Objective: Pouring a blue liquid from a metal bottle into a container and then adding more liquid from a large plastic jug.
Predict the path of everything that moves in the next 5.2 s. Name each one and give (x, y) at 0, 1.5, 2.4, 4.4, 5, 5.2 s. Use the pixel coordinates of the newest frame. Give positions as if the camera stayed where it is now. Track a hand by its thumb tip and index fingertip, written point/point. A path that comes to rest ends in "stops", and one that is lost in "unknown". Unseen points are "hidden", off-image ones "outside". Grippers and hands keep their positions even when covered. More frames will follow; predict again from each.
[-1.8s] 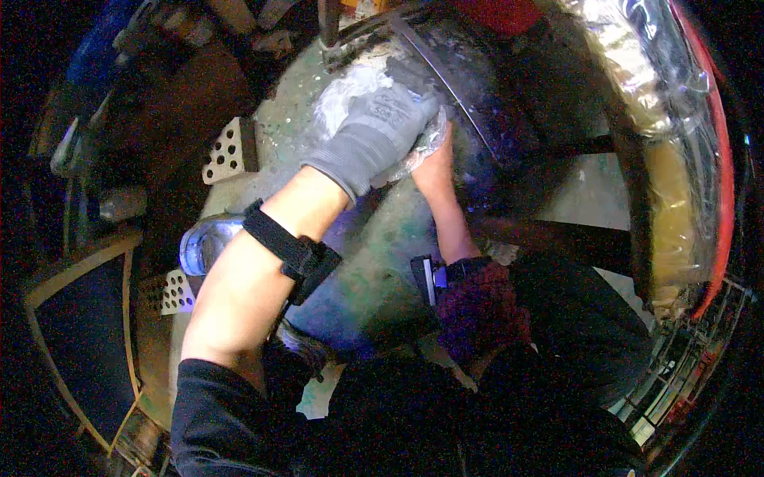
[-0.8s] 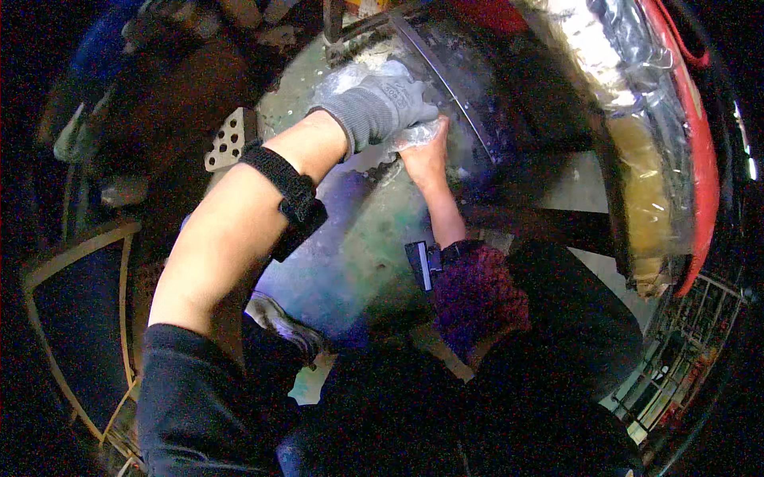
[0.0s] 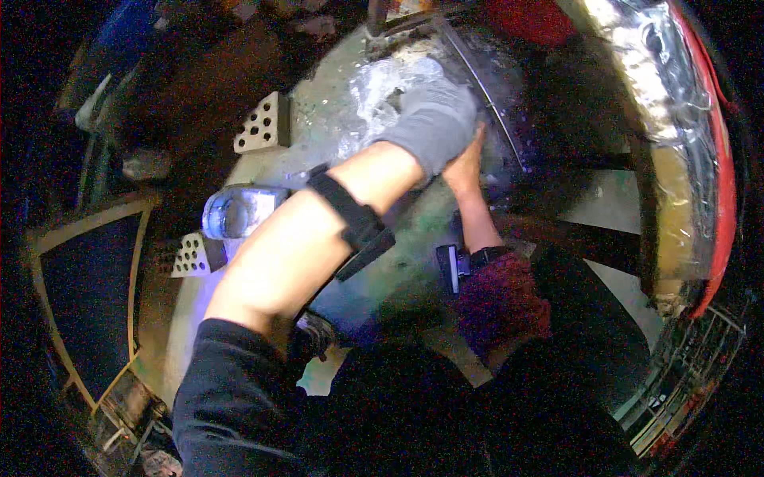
metal bottle with blue cap and plastic wrap: hidden (239, 57) outside hidden hidden hidden
left hand: (473, 113)/(457, 109) (204, 395)/(178, 354) (262, 432)/(234, 391) unknown
right hand: (430, 142)/(466, 111) (301, 56)/(336, 24) (404, 315)/(391, 280) unknown

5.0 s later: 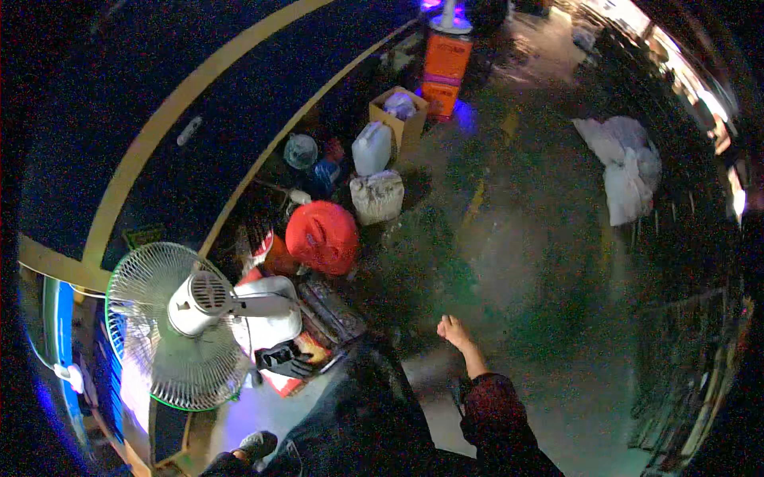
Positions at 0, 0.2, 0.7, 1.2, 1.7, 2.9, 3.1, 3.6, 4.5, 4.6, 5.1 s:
large paint-stained plastic jug: (377, 197) (377, 197) (377, 197) (375, 213) (401, 278) (393, 399) (371, 404) (342, 407) (341, 411) (342, 410) (338, 406)
white jug screw cap: hidden hidden hidden (366, 215) (392, 284) (379, 394) (358, 402) (329, 403) (335, 401) (334, 399) (329, 397)
left hand: (272, 451)/(272, 441) (299, 433)/(300, 426) (380, 429)/(386, 432) (473, 371)/(480, 374) (434, 453)/(442, 456) outside outside outside (317, 443)/(323, 438) (317, 442)/(323, 437) (324, 445)/(325, 446)
right hand: (434, 316)/(433, 331) (432, 278)/(431, 283) (380, 191)/(381, 188) (383, 211)/(385, 205) (410, 276)/(406, 269) (396, 408)/(400, 399) (373, 417)/(377, 407) (342, 418)/(347, 414) (342, 414)/(348, 412) stops

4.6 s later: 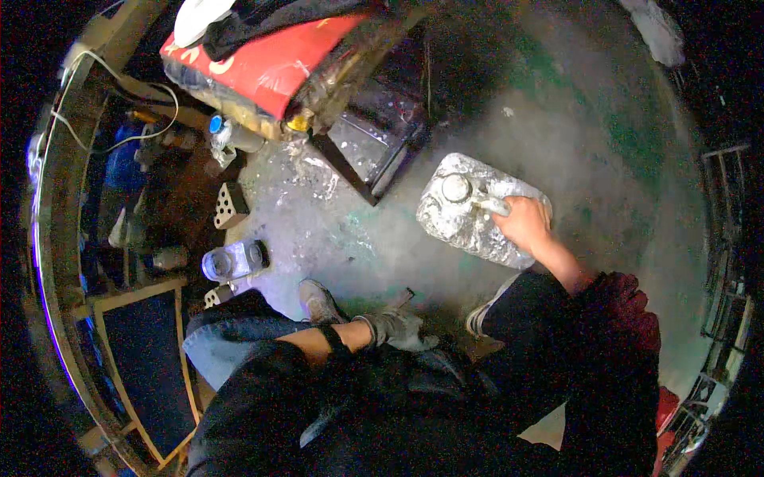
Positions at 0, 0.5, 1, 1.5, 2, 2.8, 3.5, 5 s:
large paint-stained plastic jug: (481, 210) (469, 201) (499, 230) (505, 228) (501, 242) (492, 230) (472, 249) (469, 253)
white jug screw cap: (455, 187) (440, 188) hidden hidden hidden (228, 98) (250, 78) hidden
clear square container with funnel-like top: (235, 260) (235, 260) (235, 260) (235, 260) (235, 260) (235, 260) (235, 260) (198, 341)
left hand: (424, 339)/(432, 323) (440, 341)/(440, 344) (464, 209)/(476, 186) (494, 191)/(481, 178) (485, 216)/(491, 180) (324, 114)/(273, 42) (83, 285)/(73, 266) (171, 361)/(167, 343)
right hand: (493, 214)/(502, 208) (484, 207)/(494, 204) (498, 222)/(506, 210) (503, 213)/(510, 210) (499, 222)/(508, 215) (499, 223)/(510, 215) (496, 236)/(507, 221) (508, 251)/(515, 226)

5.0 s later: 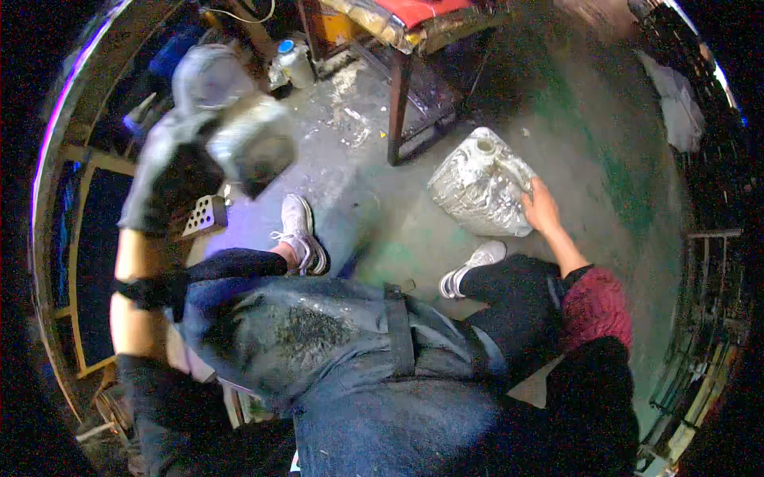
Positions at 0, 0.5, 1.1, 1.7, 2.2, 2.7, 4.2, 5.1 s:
large paint-stained plastic jug: (483, 185) (472, 191) (430, 206) (395, 216) (388, 215) (388, 207) (411, 207) (446, 196)
clear square container with funnel-like top: (239, 125) (371, 192) (360, 214) (350, 226) (347, 227) (361, 232) (363, 224) (358, 205)
left hand: (196, 129)/(200, 117) (365, 187)/(361, 179) (360, 202)/(361, 190) (346, 214)/(344, 199) (344, 217)/(342, 202) (355, 218)/(351, 209) (361, 214)/(361, 201) (347, 199)/(347, 185)
right hand: (515, 195)/(523, 177) (508, 185)/(494, 154) (450, 204)/(424, 182) (410, 210)/(385, 193) (398, 206)/(369, 201) (388, 201)/(362, 200) (430, 198)/(396, 193) (484, 189)/(451, 167)

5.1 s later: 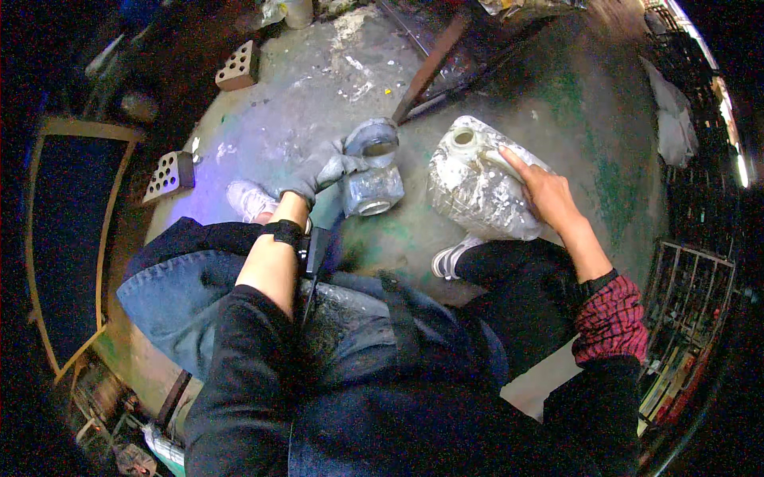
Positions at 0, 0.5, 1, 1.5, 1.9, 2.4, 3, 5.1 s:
large paint-stained plastic jug: (487, 181) (470, 174) (460, 174) (459, 183) (470, 185) (477, 190) (457, 179) (477, 209)
clear square container with funnel-like top: (371, 173) (358, 168) (360, 169) (362, 174) (366, 175) (379, 173) (365, 168) (382, 186)
left hand: (359, 164)/(357, 145) (355, 159)/(355, 143) (359, 158)/(355, 147) (366, 162)/(366, 143) (366, 162)/(365, 142) (382, 166)/(381, 144) (364, 157)/(361, 141) (387, 172)/(388, 151)
right hand: (530, 182)/(503, 150) (513, 170)/(477, 136) (492, 167)/(448, 144) (484, 173)/(436, 154) (494, 170)/(447, 150) (481, 158)/(437, 136) (474, 155)/(424, 131) (472, 181)/(424, 153)

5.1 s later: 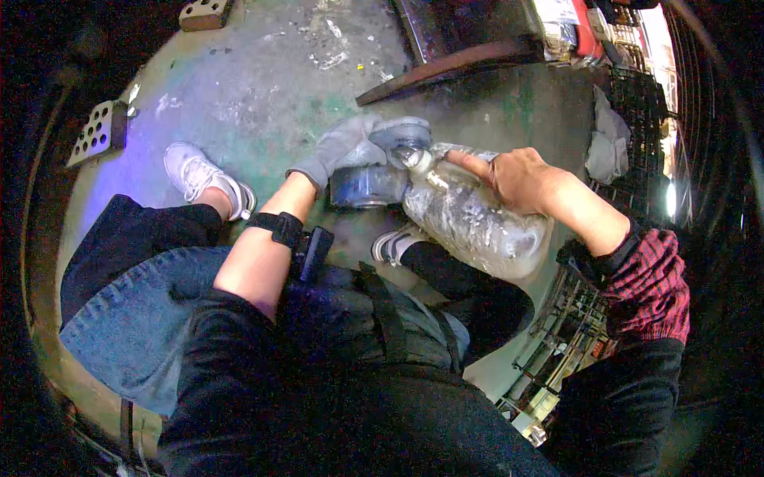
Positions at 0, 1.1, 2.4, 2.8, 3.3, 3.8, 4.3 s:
large paint-stained plastic jug: (475, 211) (474, 210) (512, 149) (535, 123) (530, 103) (575, 126) (575, 126)
white jug screw cap: hidden hidden outside outside outside (602, 8) outside
clear square container with funnel-like top: (375, 172) (374, 171) (424, 61) outside outside hidden hidden
left hand: (386, 158)/(386, 134) (393, 152)/(391, 127) (428, 52)/(408, 25) outside unknown
right hand: (495, 193)/(451, 153) (492, 193)/(447, 153) (549, 165)/(560, 129) (553, 124)/(552, 123) (547, 96)/(544, 95) (643, 17)/(651, 28) (626, 8)/(649, 19)

